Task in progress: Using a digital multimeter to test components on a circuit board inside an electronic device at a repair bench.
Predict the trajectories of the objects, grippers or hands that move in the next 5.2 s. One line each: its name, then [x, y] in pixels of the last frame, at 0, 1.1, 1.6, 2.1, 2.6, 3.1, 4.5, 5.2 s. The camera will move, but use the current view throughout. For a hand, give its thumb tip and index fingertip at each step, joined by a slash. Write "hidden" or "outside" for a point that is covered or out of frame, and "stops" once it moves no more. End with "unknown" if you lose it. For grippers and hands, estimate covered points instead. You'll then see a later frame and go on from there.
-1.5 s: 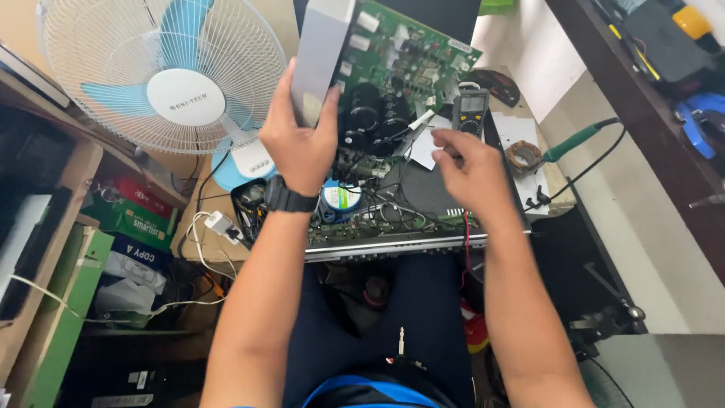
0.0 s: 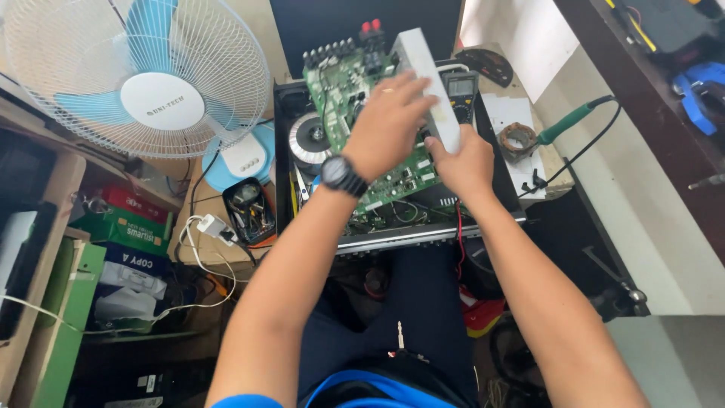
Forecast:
red multimeter probe with lead: [461, 240] [461, 240] [461, 240] [461, 240] [461, 240] [452, 260] [380, 211] [354, 184]
black multimeter probe with lead: hidden hidden hidden hidden hidden hidden [376, 217] [360, 185]
left hand: [418, 117]/[438, 100] [339, 138]/[334, 124] [339, 144]/[331, 128] [342, 148]/[332, 132] [381, 194]/[380, 177] [436, 294]/[437, 268] [384, 225]/[395, 217] [357, 194]/[371, 181]
right hand: [430, 139]/[447, 144] [409, 143]/[431, 147] [406, 147]/[429, 148] [405, 147]/[434, 133] [487, 226]/[480, 227] [441, 267]/[446, 277] [456, 167]/[436, 171] [391, 206]/[396, 161]

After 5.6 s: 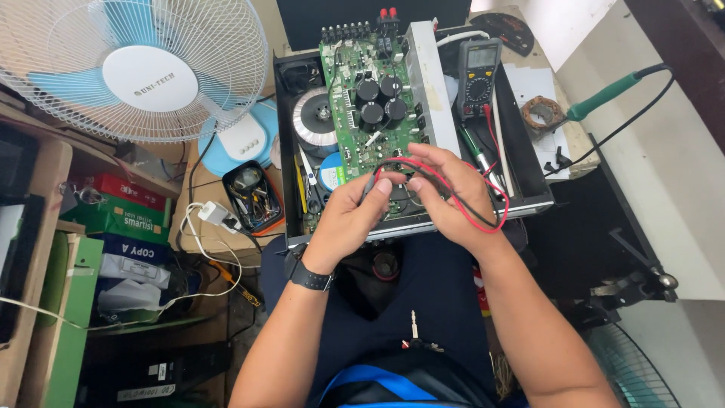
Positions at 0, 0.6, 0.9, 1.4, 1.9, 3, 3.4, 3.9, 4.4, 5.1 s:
red multimeter probe with lead: [374, 181] [358, 225] [367, 228] [353, 188] [341, 178] [367, 169] stops
black multimeter probe with lead: [368, 187] [382, 186] [400, 181] [453, 149] [444, 131] [427, 129] [425, 135] [426, 136] [421, 135] [420, 136]
left hand: [386, 182]/[402, 183] [350, 167]/[396, 197] [382, 174]/[398, 204] [362, 175]/[381, 153] [357, 165]/[364, 155] [376, 166]/[379, 159] stops
right hand: [418, 177]/[413, 146] [397, 195]/[390, 184] [385, 196]/[383, 165] [492, 143]/[478, 139] [445, 133]/[438, 126] [415, 137]/[415, 129] stops

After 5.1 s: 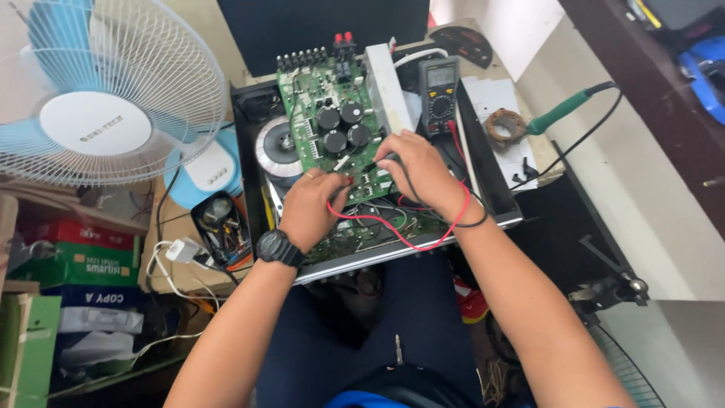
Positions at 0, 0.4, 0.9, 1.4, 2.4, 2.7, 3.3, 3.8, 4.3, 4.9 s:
red multimeter probe with lead: [338, 190] [338, 189] [339, 187] [340, 187] [332, 193] [327, 191] [308, 173] [321, 189] [416, 132] [386, 156]
black multimeter probe with lead: [383, 160] [383, 159] [381, 158] [382, 158] [384, 154] [384, 152] [359, 188] [335, 193] [327, 191] [324, 190]
left hand: [343, 191]/[347, 185] [342, 189]/[346, 183] [342, 189]/[346, 183] [343, 188]/[346, 183] [344, 190]/[342, 184] [338, 190]/[335, 171] [326, 172]/[321, 163] [328, 192]/[332, 162] [334, 186]/[336, 158] [341, 184]/[345, 174]
right hand: [379, 164]/[378, 158] [378, 163]/[378, 158] [378, 162]/[378, 157] [379, 163]/[379, 158] [378, 157]/[376, 151] [381, 155]/[383, 146] [354, 194]/[351, 189] [334, 203]/[323, 180] [403, 126]/[412, 127] [376, 163]/[373, 154]

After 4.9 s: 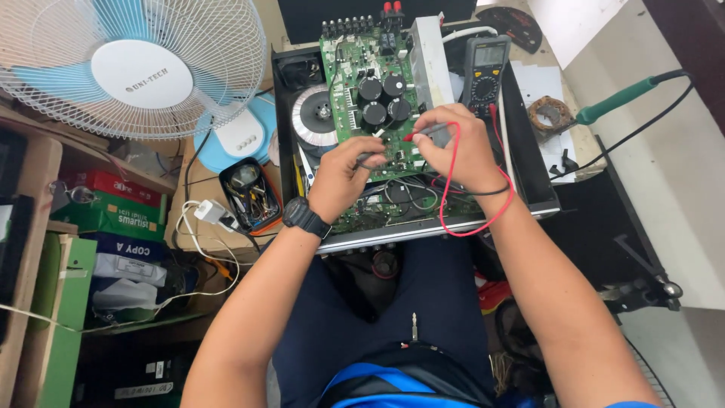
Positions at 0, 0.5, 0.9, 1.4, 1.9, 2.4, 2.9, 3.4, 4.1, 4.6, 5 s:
left hand: [381, 155]/[386, 146] [379, 162]/[386, 156] stops

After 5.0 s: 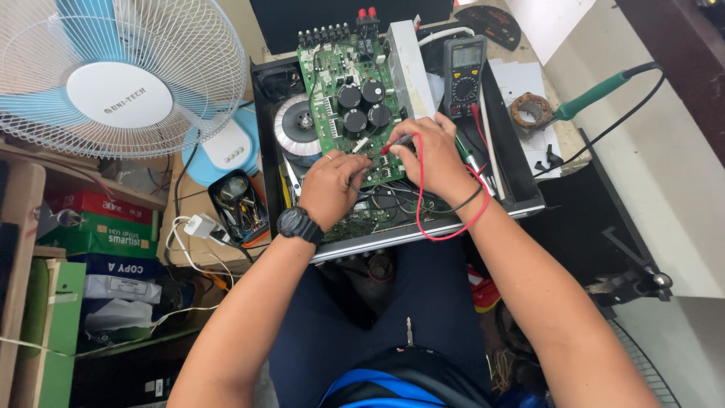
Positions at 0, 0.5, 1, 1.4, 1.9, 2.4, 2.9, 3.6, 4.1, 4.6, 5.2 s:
right hand: [391, 152]/[392, 142] [390, 149]/[391, 139] [392, 152]/[393, 141] [388, 147]/[389, 135] [388, 145]/[389, 133] [386, 142]/[388, 130] stops

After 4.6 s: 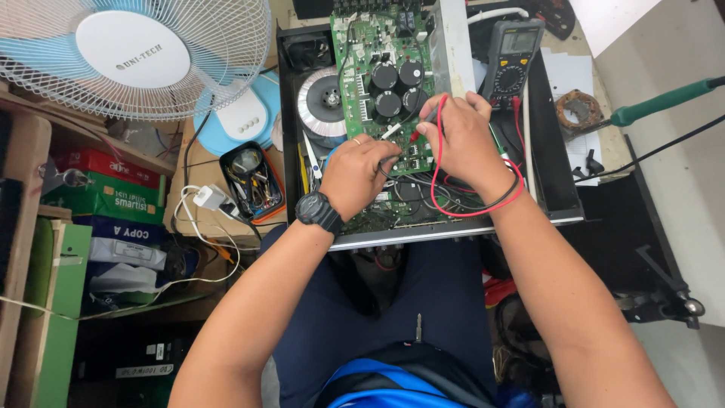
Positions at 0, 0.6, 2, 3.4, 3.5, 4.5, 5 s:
red multimeter probe with lead: [429, 117] [427, 118] [427, 120] [452, 99] [442, 109] [392, 121] [362, 122]
black multimeter probe with lead: [383, 162] [384, 163] [384, 161] [389, 166] [389, 154] [385, 146] [426, 107]
left hand: [392, 157]/[399, 154] [391, 157]/[399, 153] [392, 157]/[397, 154] [401, 166]/[408, 152] [398, 163]/[406, 140] [401, 152]/[400, 135] [377, 137]/[356, 102]
right hand: [421, 126]/[425, 116] [418, 127]/[424, 118] [418, 130]/[424, 119] [442, 99]/[442, 94] [439, 106]/[443, 87] [404, 154]/[398, 135] [428, 120]/[427, 109]

